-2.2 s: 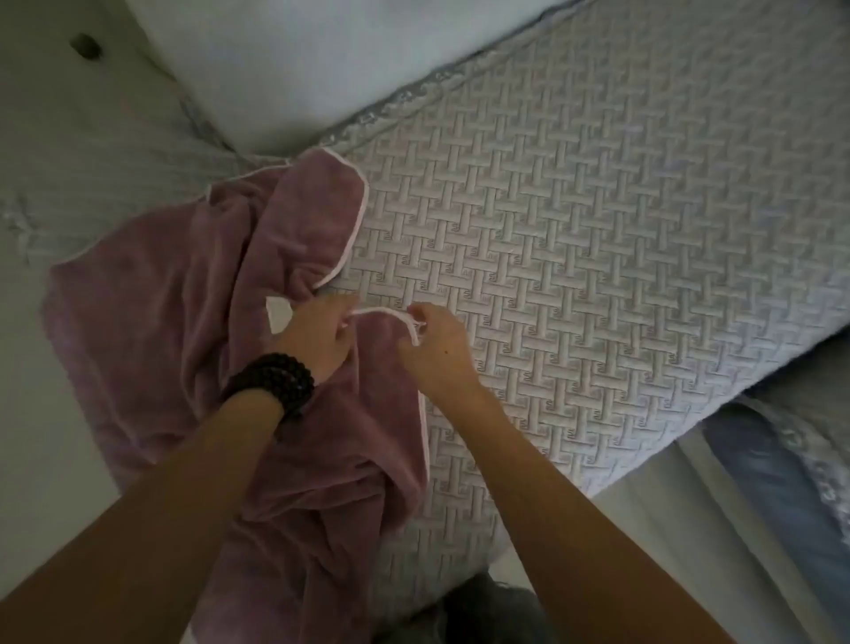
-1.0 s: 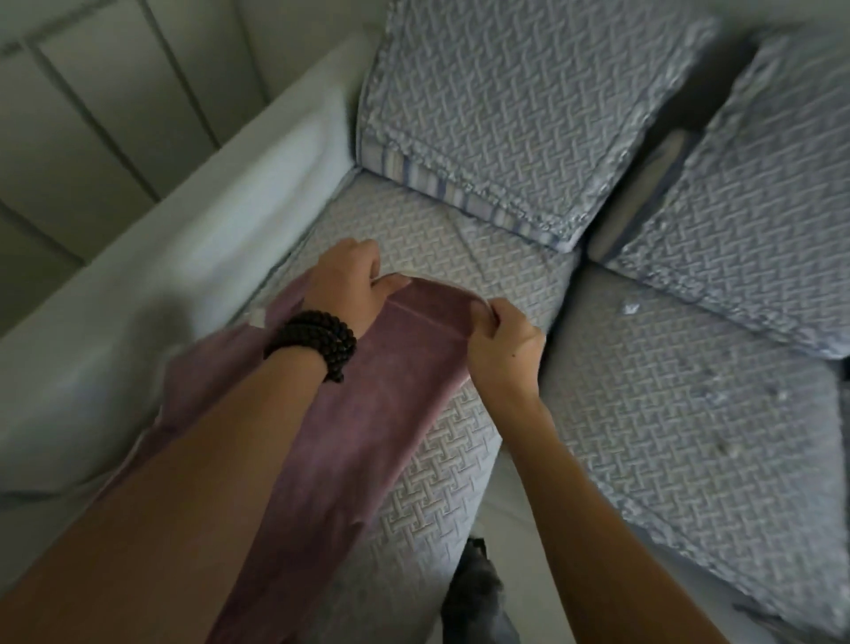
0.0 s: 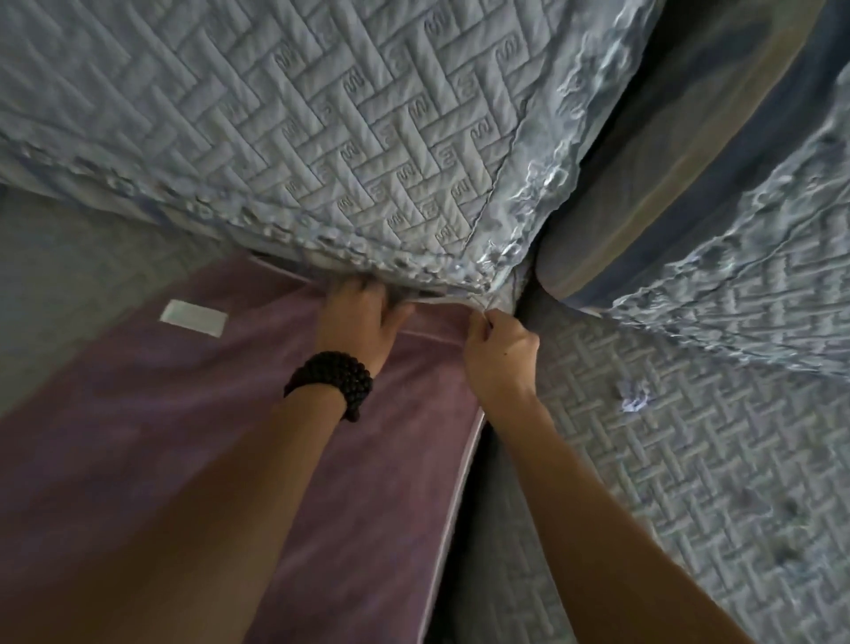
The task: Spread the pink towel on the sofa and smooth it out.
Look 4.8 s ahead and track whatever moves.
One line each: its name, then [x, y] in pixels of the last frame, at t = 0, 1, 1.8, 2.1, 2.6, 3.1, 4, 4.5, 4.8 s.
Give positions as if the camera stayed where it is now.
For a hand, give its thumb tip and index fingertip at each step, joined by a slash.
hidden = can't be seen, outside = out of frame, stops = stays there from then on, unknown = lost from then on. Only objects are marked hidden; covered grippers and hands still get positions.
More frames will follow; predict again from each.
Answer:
pink towel: [252, 451] [198, 470] [141, 490] [175, 480] [118, 512] [21, 447] [101, 399] [79, 447] [56, 476]
left hand: [410, 304]/[378, 317] [143, 319]/[151, 311] [81, 313]/[89, 311] [136, 339]/[116, 305] [81, 354]/[65, 353] outside [14, 279]/[1, 244] outside outside
right hand: [485, 317]/[481, 342] [185, 284]/[184, 285] [149, 320]/[143, 295] [144, 288]/[167, 268] [110, 300]/[92, 305] outside [64, 283]/[61, 236] outside outside

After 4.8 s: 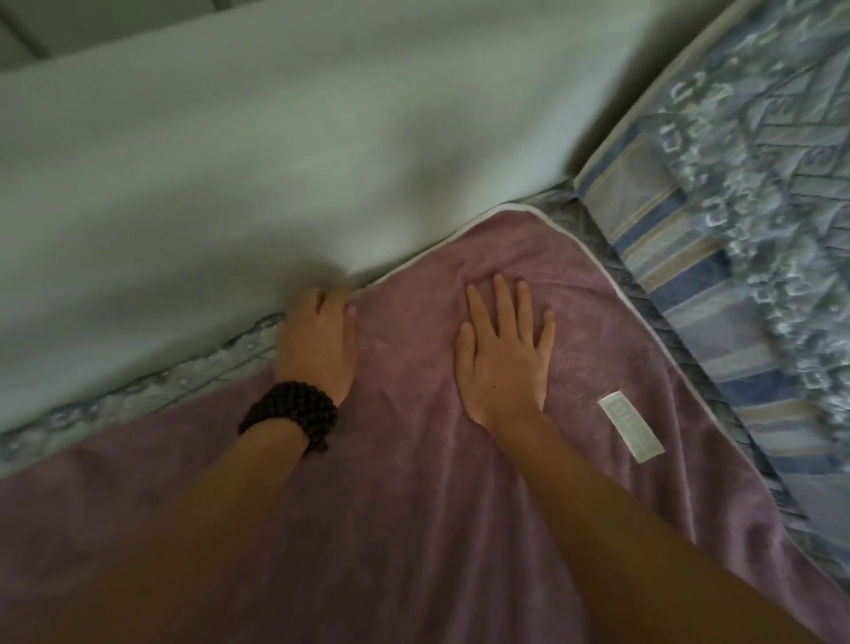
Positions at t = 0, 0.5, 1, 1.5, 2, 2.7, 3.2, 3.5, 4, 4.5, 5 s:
pink towel: [412, 478] [382, 481] [358, 498] [228, 567] [159, 598] outside outside outside outside outside outside
left hand: [341, 305]/[342, 305] [334, 347]/[336, 338] [281, 354]/[286, 326] [136, 425]/[136, 418] [45, 436]/[24, 422] outside outside outside outside outside outside
right hand: [467, 324]/[475, 286] [463, 320]/[475, 281] [404, 330]/[420, 290] [197, 426]/[205, 377] [95, 457]/[120, 393] outside outside outside outside outside outside

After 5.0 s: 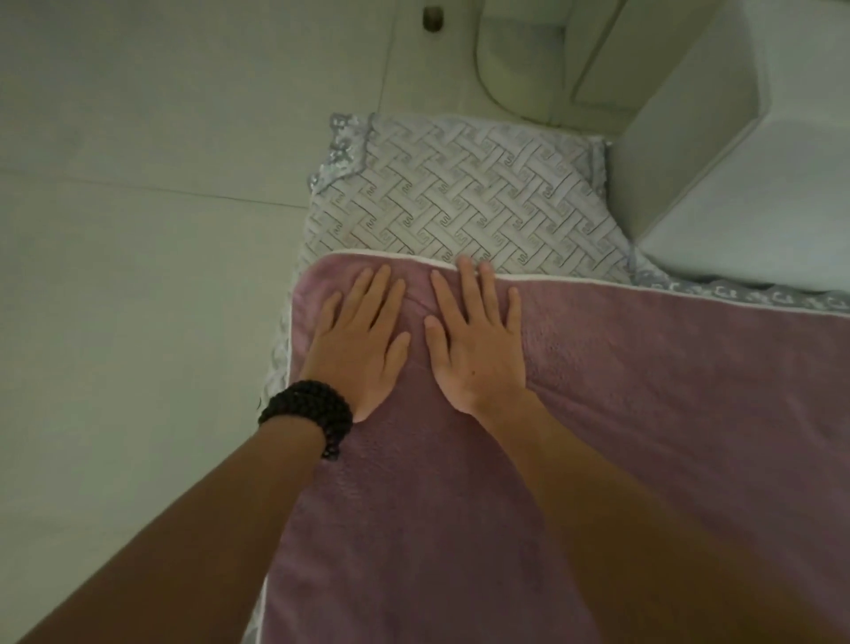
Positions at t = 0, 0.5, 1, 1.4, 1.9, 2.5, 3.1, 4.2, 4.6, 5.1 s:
pink towel: [571, 471] [604, 511] [624, 507] [623, 498] [639, 506] [685, 513] [655, 467] [777, 482] [847, 476] outside
left hand: [399, 333]/[391, 282] [421, 476]/[401, 402] outside outside outside outside outside outside outside outside
right hand: [435, 316]/[444, 269] [455, 473]/[471, 413] outside outside outside outside outside outside outside outside

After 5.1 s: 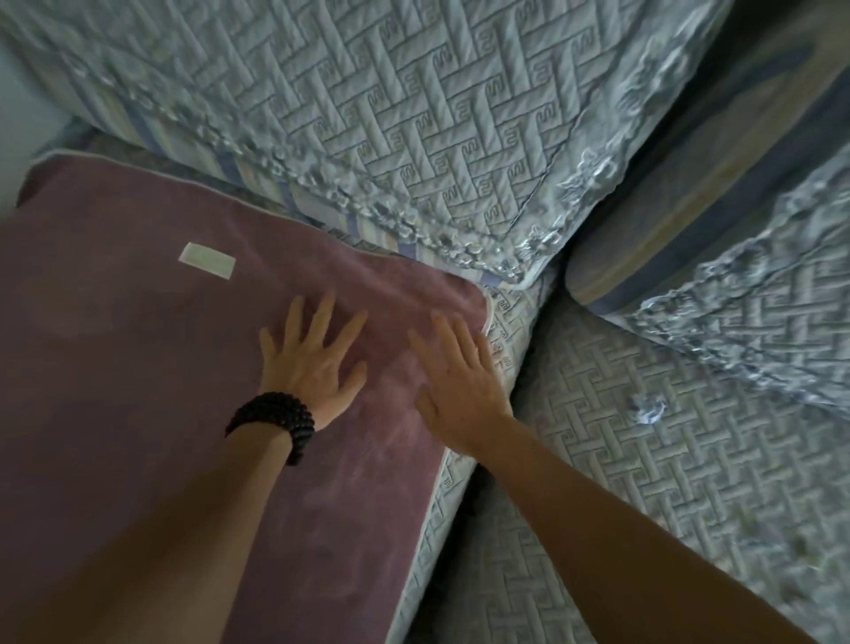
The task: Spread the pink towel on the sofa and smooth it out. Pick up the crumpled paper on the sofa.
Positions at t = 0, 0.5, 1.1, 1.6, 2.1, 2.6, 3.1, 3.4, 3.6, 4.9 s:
pink towel: [199, 385] [286, 372] [286, 372] [286, 372] [286, 372] [286, 372] hidden hidden hidden hidden
white crumpled paper ball: [648, 410] [648, 410] [647, 428] hidden hidden hidden hidden hidden hidden hidden
small crumpled paper scrap: [764, 535] [764, 535] [764, 535] [764, 535] [764, 535] outside hidden hidden hidden hidden
small crumpled paper ball: [794, 590] [794, 590] [794, 590] outside hidden hidden hidden hidden hidden hidden
left hand: [369, 364]/[361, 312] [456, 403]/[467, 343] [658, 457]/[672, 441] [786, 559]/[795, 544] outside outside outside outside outside outside
right hand: [419, 387]/[417, 330] [519, 415]/[516, 358] [753, 539]/[769, 507] outside outside outside outside outside outside outside

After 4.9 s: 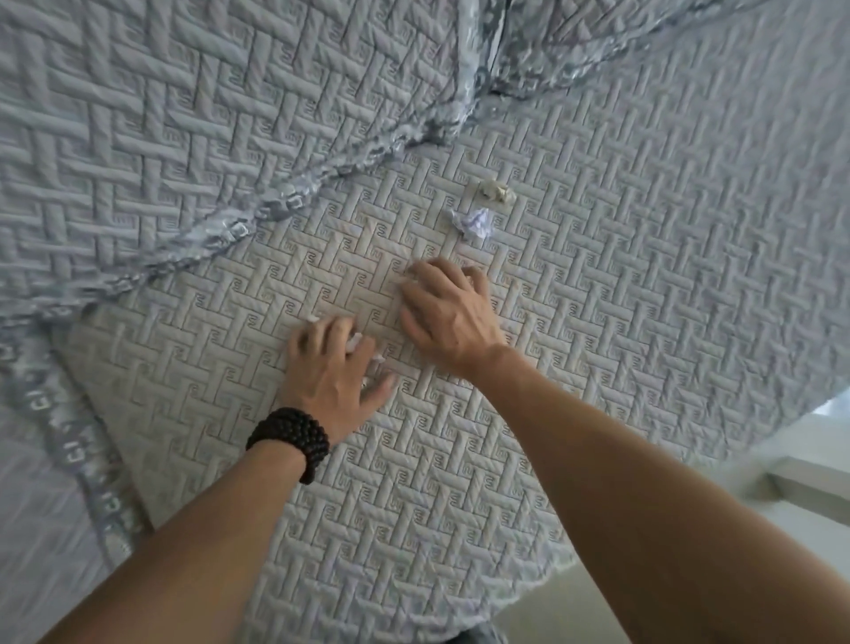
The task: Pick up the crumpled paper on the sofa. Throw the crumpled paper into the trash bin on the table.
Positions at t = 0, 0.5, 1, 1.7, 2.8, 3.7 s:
bluish-white crumpled paper: [471, 224] [471, 224] [483, 204] hidden hidden outside
left hand: [389, 374]/[362, 353] [385, 320]/[357, 361] [401, 183]/[399, 191] [365, 253]/[342, 288] unknown
right hand: [404, 305]/[405, 291] [427, 329]/[441, 353] [458, 203]/[462, 214] [467, 359]/[455, 370] unknown

